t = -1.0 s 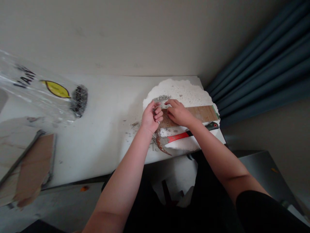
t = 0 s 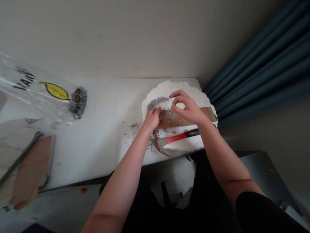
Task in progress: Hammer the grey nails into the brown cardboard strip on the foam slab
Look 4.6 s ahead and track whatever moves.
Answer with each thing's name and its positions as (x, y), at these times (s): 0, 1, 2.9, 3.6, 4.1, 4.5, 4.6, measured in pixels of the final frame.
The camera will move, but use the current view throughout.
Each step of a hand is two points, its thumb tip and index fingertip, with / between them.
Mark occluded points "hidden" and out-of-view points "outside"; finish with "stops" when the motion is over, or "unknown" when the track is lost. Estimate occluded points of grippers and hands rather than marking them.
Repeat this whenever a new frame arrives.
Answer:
small bunch of grey nails: (159, 113) (138, 111) (143, 114) (138, 113) hidden hidden hidden
left hand: (161, 107)/(163, 113) (140, 100)/(140, 103) (149, 111)/(145, 110) (142, 111)/(140, 109) (142, 134)/(138, 133) (139, 130)/(138, 129) (138, 121)/(138, 119)

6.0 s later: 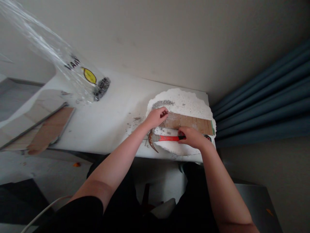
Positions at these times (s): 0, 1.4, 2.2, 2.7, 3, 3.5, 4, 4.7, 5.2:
red and black claw hammer: (175, 138) (176, 139) (176, 140) (178, 139) (199, 129) (196, 125) (189, 130) stops
left hand: (167, 116)/(167, 115) (168, 115)/(168, 115) (168, 116)/(168, 115) (168, 116)/(168, 116) (167, 116)/(168, 117) (167, 116)/(168, 116) (167, 117)/(168, 110) stops
right hand: (179, 141)/(179, 137) (180, 140)/(179, 137) (179, 144)/(179, 140) (183, 141)/(186, 138) (200, 134)/(202, 132) (192, 127)/(192, 133) (189, 133)/(186, 138) stops

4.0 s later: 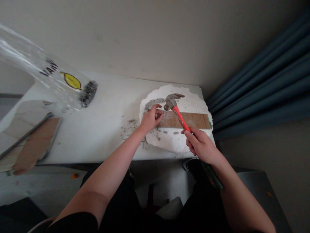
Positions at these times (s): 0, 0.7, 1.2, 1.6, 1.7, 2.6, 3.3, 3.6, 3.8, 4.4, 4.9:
red and black claw hammer: (185, 127) (183, 127) (183, 127) (185, 126) (185, 127) (181, 128) (185, 127) (183, 128) (179, 129) (177, 130) (177, 130)
left hand: (161, 116)/(161, 108) (161, 116)/(161, 107) (161, 116)/(161, 107) (161, 117)/(161, 107) (161, 117)/(161, 107) (162, 116)/(161, 106) (161, 118)/(161, 106) (161, 117)/(161, 106) (161, 118)/(161, 106) (152, 111)/(151, 99) (136, 109)/(135, 104)
right hand: (184, 131)/(183, 136) (184, 131)/(183, 136) (182, 131)/(183, 138) (181, 129)/(183, 137) (181, 130)/(183, 137) (180, 131)/(183, 139) (181, 130)/(182, 138) (180, 131)/(181, 138) (179, 131)/(179, 138) (176, 132)/(177, 139) (178, 133)/(177, 138)

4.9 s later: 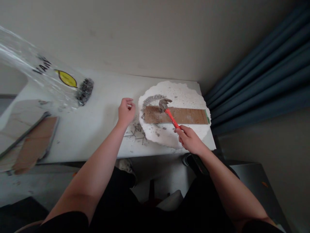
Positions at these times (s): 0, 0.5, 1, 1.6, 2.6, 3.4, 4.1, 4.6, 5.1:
red and black claw hammer: (176, 126) (190, 118) (188, 120) (190, 119) (190, 119) (192, 119) (191, 120) (190, 118) (185, 120)
grey nail: hidden hidden (140, 105) (161, 107) (162, 109) stops
left hand: (134, 106)/(133, 101) (138, 128)/(135, 127) (141, 107)/(140, 107) (161, 109)/(161, 108) (162, 111)/(163, 109) (163, 111)/(163, 108) (163, 111)/(163, 108) (162, 111)/(161, 104) (162, 112)/(161, 103)
right hand: (177, 128)/(176, 133) (188, 121)/(188, 126) (187, 122)/(187, 127) (188, 122)/(188, 127) (188, 123)/(188, 127) (190, 122)/(189, 128) (190, 123)/(189, 129) (187, 120)/(187, 127) (183, 122)/(182, 129)

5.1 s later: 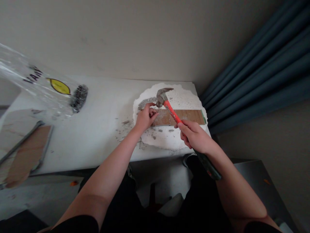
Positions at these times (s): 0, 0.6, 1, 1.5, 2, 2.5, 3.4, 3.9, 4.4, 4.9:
grey nail: hidden hidden hidden hidden hidden hidden hidden (130, 124) (159, 110) (160, 110)
left hand: (158, 114)/(155, 106) (157, 115)/(155, 106) (157, 115)/(156, 106) (157, 115)/(155, 106) (157, 116)/(156, 106) (151, 114)/(151, 102) (131, 122)/(130, 121) (130, 124)/(129, 125) (159, 112)/(161, 109) (159, 112)/(159, 111)

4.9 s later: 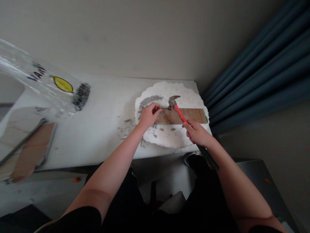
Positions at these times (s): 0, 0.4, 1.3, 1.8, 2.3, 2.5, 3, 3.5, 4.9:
left hand: (161, 110)/(161, 109) (161, 111)/(161, 110) (160, 112)/(161, 110) (161, 113)/(159, 105) (160, 113)/(159, 106) (160, 114)/(159, 106) (160, 114)/(159, 106) (160, 115)/(159, 104) (129, 107)/(126, 101)

